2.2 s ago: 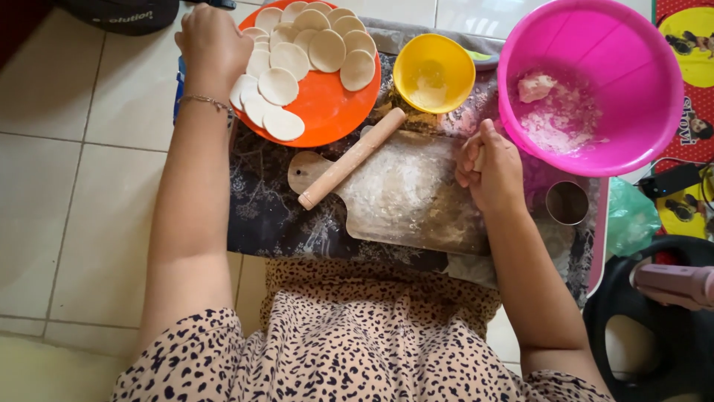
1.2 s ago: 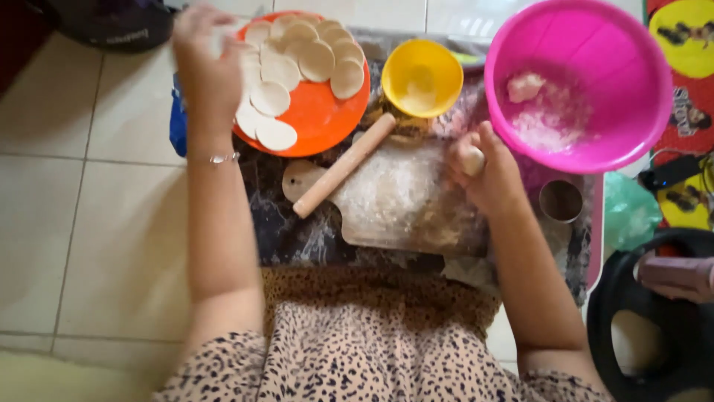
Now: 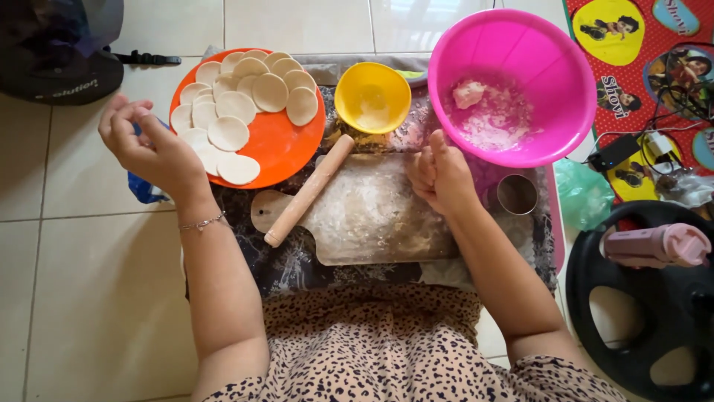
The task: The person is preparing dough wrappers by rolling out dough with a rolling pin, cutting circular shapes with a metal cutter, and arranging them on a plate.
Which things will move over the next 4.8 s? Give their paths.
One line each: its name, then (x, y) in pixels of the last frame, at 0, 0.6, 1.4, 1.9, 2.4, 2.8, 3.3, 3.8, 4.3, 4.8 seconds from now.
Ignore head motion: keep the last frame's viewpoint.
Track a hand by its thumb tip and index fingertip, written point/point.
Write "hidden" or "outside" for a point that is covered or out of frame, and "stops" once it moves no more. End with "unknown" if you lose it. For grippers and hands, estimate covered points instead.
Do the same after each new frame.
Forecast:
small piece of white dough: (428, 163) (422, 167) (412, 170) (417, 172) (423, 174) (421, 159) (426, 166) (424, 173) (420, 170) (415, 167)
right hand: (442, 133)/(437, 175) (423, 136)/(411, 172) (402, 160)/(393, 154) (436, 130)/(438, 170) (432, 126)/(409, 175) (439, 128)/(438, 168) (434, 129)/(420, 159) (418, 141)/(416, 167) (443, 129)/(442, 171) (407, 156)/(401, 164)

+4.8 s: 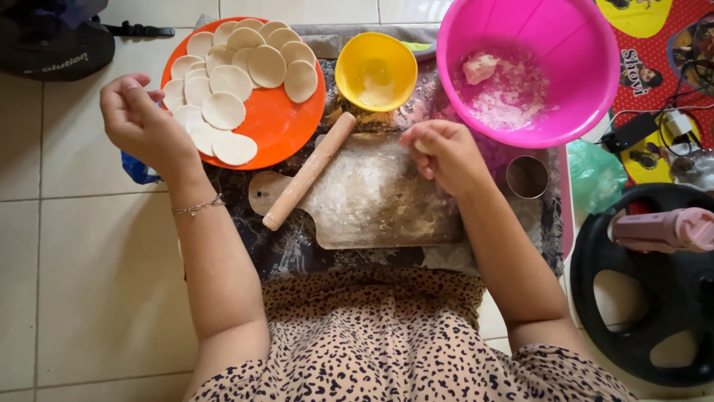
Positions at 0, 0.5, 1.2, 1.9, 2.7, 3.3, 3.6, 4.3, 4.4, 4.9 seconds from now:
small piece of white dough: (423, 145) hidden hidden (410, 149) (370, 276) hidden hidden hidden hidden (391, 156)
left hand: (127, 86)/(148, 82) (127, 87)/(146, 82) (122, 87)/(143, 81) (153, 95)/(170, 88) (406, 170)/(395, 144) (364, 259)/(364, 266) (367, 270)/(366, 266) (368, 266)/(360, 282) (373, 277)/(368, 280) (399, 174)/(390, 143)
right hand: (414, 133)/(408, 141) (416, 127)/(400, 120) (409, 136)/(395, 140) (415, 136)/(390, 136) (429, 107)/(420, 100) (415, 117)/(408, 114) (419, 117)/(410, 114) (416, 123)/(408, 119) (417, 125)/(410, 119) (413, 134)/(391, 138)

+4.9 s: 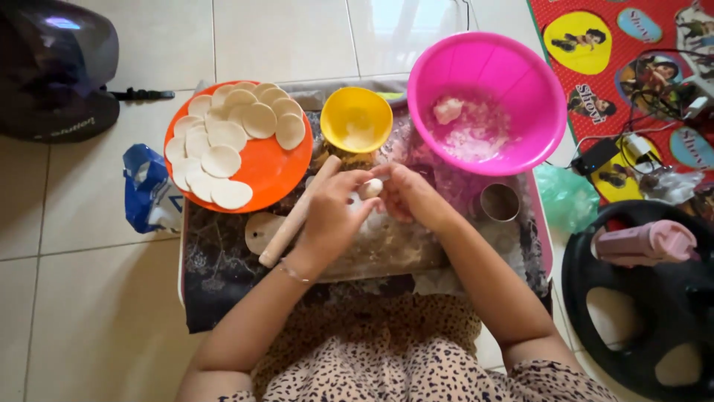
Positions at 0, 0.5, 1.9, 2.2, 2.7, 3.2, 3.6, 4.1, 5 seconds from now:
small piece of white dough: (371, 188) hidden (381, 186) (386, 190) (381, 186) (392, 191) (386, 186) stops
left hand: (381, 204)/(371, 176) (386, 190)/(388, 166) (378, 177)/(387, 173) (373, 174)/(391, 176) (378, 183)/(383, 173) (388, 188)/(388, 193) (387, 188)/(382, 206) (390, 203)/(387, 216) (371, 175)/(379, 206)
right hand: (392, 168)/(373, 172) (399, 160)/(394, 173) (387, 182)/(371, 177) (386, 188)/(375, 182) (403, 166)/(386, 174) (387, 168)/(397, 196) (381, 171)/(383, 206) (379, 175)/(382, 213) (386, 173)/(397, 195)

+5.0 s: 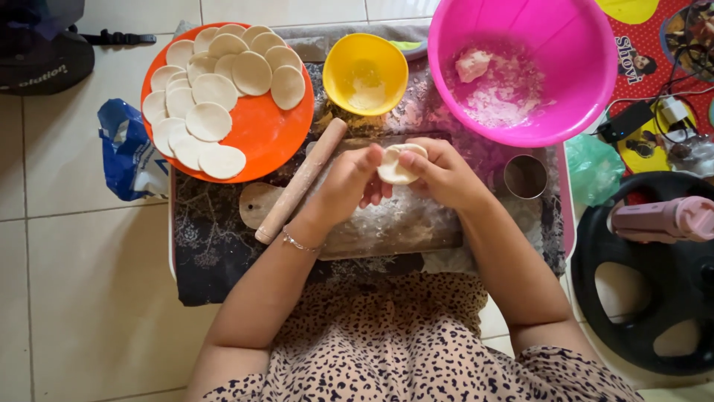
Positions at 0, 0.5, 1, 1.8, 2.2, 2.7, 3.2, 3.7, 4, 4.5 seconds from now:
small piece of white dough: (400, 163) (400, 164) (407, 160) (395, 158) (398, 164) (397, 164) (396, 155) (393, 156) (385, 152) (382, 150)
left hand: (382, 148)/(389, 182) (401, 178)/(392, 194) (403, 166)/(394, 173) (387, 147)/(384, 132) (392, 152)/(386, 139) (387, 153)/(386, 151) (393, 157)/(384, 143) (397, 154)/(389, 133) (392, 154)/(381, 138) (385, 142)/(380, 138)
right hand: (400, 146)/(411, 171) (397, 155)/(414, 177) (406, 139)/(409, 162) (392, 147)/(389, 135) (391, 150)/(390, 147) (391, 150)/(392, 149) (393, 144)/(394, 142) (393, 149)/(394, 155) (394, 147)/(393, 148) (392, 151)/(393, 155)

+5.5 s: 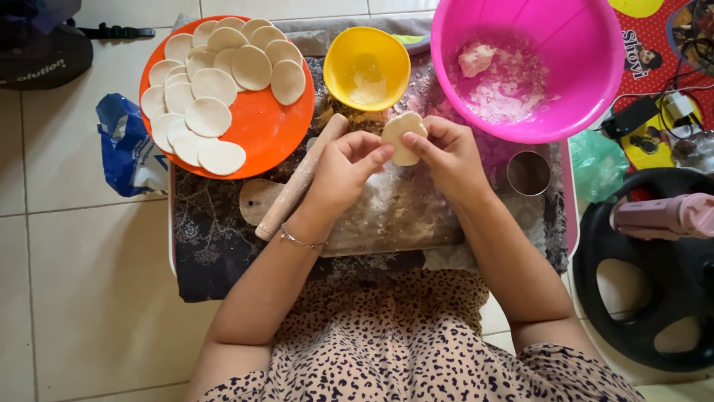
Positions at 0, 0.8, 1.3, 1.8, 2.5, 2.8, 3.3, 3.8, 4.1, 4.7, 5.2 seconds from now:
small piece of white dough: (404, 138) (406, 154) (399, 142) (391, 130) (384, 153) (390, 150) (388, 149) (394, 148) (393, 151) (394, 153) (400, 151)
left hand: (393, 150)/(386, 145) (405, 170)/(397, 166) (403, 164)/(394, 153) (385, 139)/(377, 132) (389, 149)/(375, 130) (391, 151)/(378, 129) (393, 152)/(380, 131) (390, 151)/(384, 139) stops
right hand: (397, 137)/(404, 148) (394, 146)/(399, 149) (393, 148)/(400, 152) (396, 151)/(403, 152) (377, 168)/(387, 166) (379, 165)/(392, 165) (388, 152)/(398, 151) (396, 142)/(403, 141) (386, 151)/(394, 153) (381, 159)/(390, 162) (383, 159)/(392, 163)

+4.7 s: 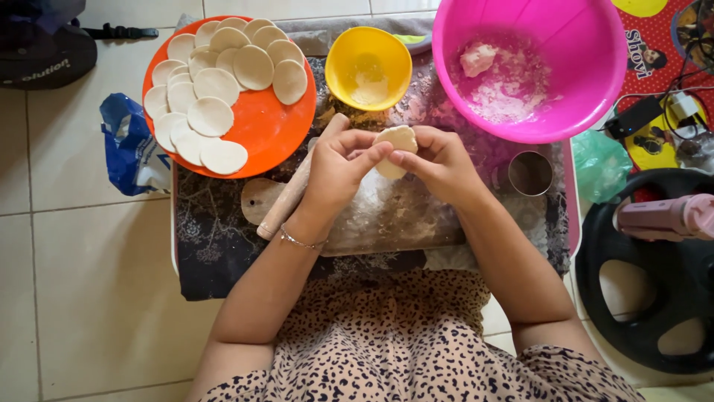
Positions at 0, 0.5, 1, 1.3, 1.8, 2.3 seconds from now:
left hand: (389, 149)/(385, 138) (392, 147)/(387, 139) (397, 150)/(392, 140) (393, 153)/(391, 146) (401, 161)/(396, 158) (404, 170)/(400, 164)
right hand: (382, 158)/(391, 161) (384, 158)/(393, 162) (389, 152)/(398, 156) (398, 140)/(404, 146) (391, 146)/(396, 147) (399, 143)/(406, 158)

